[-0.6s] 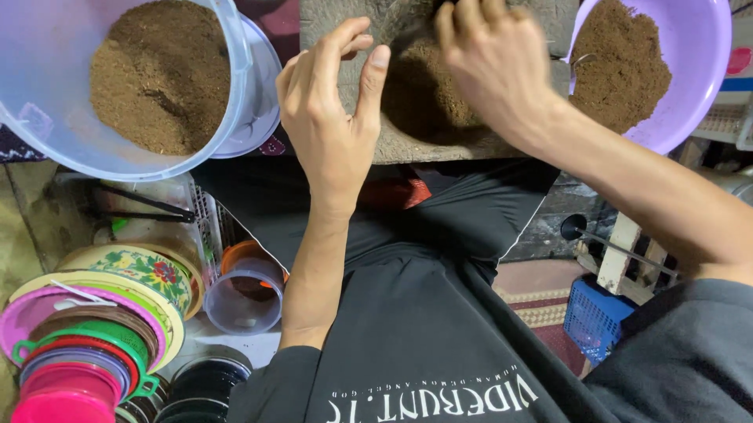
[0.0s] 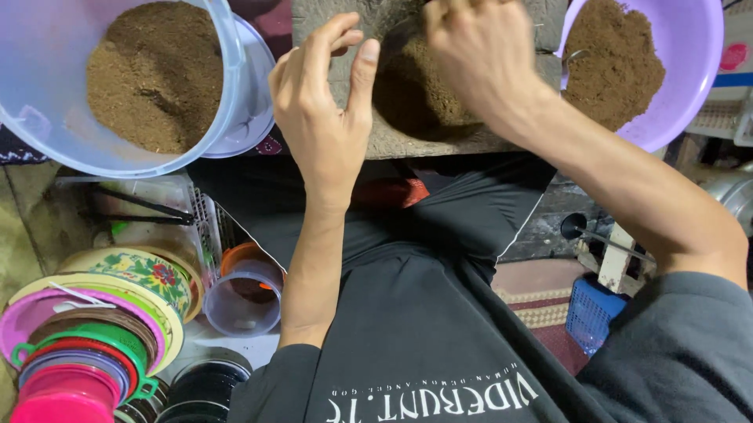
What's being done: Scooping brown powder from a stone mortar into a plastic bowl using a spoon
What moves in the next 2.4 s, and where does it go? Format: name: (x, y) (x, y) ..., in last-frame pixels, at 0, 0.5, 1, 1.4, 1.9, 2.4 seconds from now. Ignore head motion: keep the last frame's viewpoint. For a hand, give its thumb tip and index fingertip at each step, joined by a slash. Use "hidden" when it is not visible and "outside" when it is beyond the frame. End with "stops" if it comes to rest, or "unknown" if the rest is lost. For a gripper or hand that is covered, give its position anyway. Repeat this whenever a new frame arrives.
metal spoon: (407, 32) (411, 76) (397, 55) (395, 55) (422, 75) (402, 57)
right hand: (451, 21)/(447, 4) (446, 88)/(425, 55) (410, 60)/(410, 49) (421, 66)/(443, 63) (467, 80)/(429, 56) (424, 61)/(428, 53)

